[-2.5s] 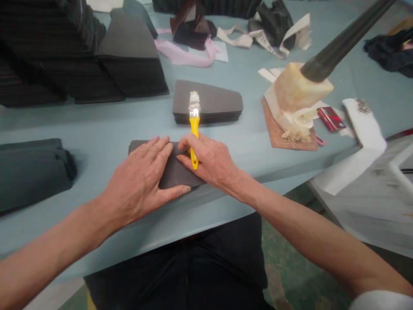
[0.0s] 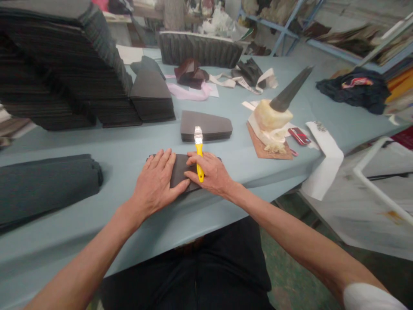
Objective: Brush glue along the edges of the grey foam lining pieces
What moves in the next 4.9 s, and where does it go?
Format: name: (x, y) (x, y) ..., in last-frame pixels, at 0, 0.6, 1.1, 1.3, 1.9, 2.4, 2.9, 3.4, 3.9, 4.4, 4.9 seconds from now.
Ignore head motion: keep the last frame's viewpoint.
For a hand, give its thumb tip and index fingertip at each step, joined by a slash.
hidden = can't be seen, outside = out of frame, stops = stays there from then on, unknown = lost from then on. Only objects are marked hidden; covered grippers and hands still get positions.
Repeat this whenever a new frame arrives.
yellow-handled glue brush: (199, 152) (220, 146) (248, 153) (244, 160) (248, 161) (255, 151) (132, 177) (88, 171) (144, 165) (192, 139) (222, 142)
dark grey tapered fabric piece: (40, 187) (40, 187) (40, 187) (40, 187) (38, 180) (10, 187) (51, 208) outside (76, 223) (121, 186) (165, 176)
left hand: (187, 179)/(175, 155) (186, 189)/(172, 153) (181, 142)/(172, 127) (178, 143)/(169, 131) (76, 189)/(53, 184) (48, 189)/(58, 187) (96, 210)/(107, 205) (67, 253)/(105, 248) (93, 218)/(97, 210) (115, 187)/(116, 191) (148, 182)/(144, 189)
right hand: (186, 173)/(187, 166) (197, 183)/(203, 159) (231, 164)/(233, 158) (232, 170)/(233, 167) (229, 171)/(232, 169) (234, 164)/(242, 157) (102, 209)/(110, 198) (77, 199)/(71, 202) (134, 185)/(132, 184) (181, 156)/(181, 152) (209, 156)/(210, 153)

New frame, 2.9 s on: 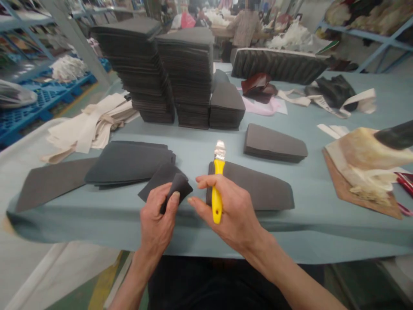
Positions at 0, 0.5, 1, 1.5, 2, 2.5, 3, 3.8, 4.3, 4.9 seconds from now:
yellow-handled glue brush: (218, 177) (195, 161) (246, 171) (289, 155) (316, 167) (319, 172) (318, 177) (317, 182) (315, 184) (313, 185)
dark grey tapered fabric piece: (165, 183) (154, 199) (196, 202) (227, 183) (250, 185) stops
left hand: (175, 193)/(179, 191) (158, 222)/(173, 228) (165, 197)/(168, 192) (195, 179)/(188, 181) (220, 183)/(207, 187) (222, 180)/(206, 185) (224, 178)/(207, 184) (228, 181)/(210, 187) stops
right hand: (190, 197)/(198, 189) (180, 182)/(179, 184) (226, 186)/(229, 185) (267, 170)/(268, 165) (290, 177)/(293, 174) (293, 181)/(299, 177) (292, 183)/(301, 179) (293, 185)/(305, 182) stops

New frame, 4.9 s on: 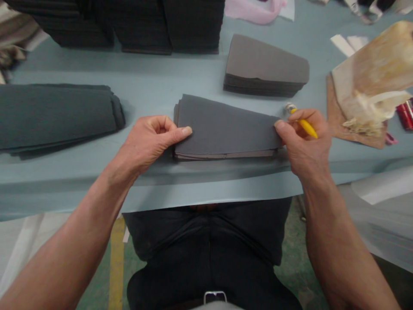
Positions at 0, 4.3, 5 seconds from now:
left hand: (193, 130)/(173, 142) (184, 127)/(169, 140) (195, 131)/(173, 141)
right hand: (273, 127)/(288, 122) (276, 128)/(287, 129) (274, 131)/(285, 130)

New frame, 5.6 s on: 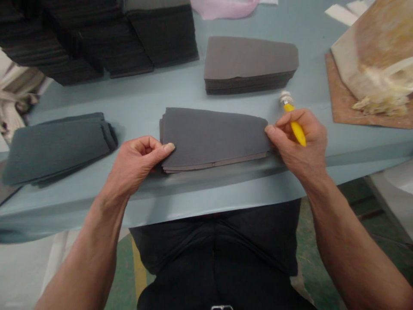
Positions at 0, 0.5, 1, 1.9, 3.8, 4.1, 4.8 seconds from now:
yellow-handled glue brush: (293, 118) (293, 117) (293, 117) (293, 117) (305, 110) (303, 111) (308, 109)
right hand: (265, 129)/(277, 129) (264, 129)/(278, 129) (265, 130)/(279, 129) (267, 129)/(279, 130) (274, 119)/(279, 121) (273, 119)/(280, 121) (275, 120)/(283, 121)

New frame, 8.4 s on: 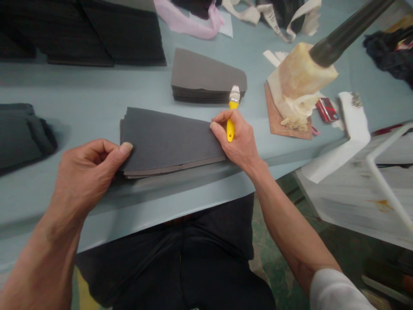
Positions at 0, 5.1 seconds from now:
yellow-handled glue brush: (232, 113) (251, 135)
right hand: (212, 124)/(216, 123) (213, 154)/(229, 139)

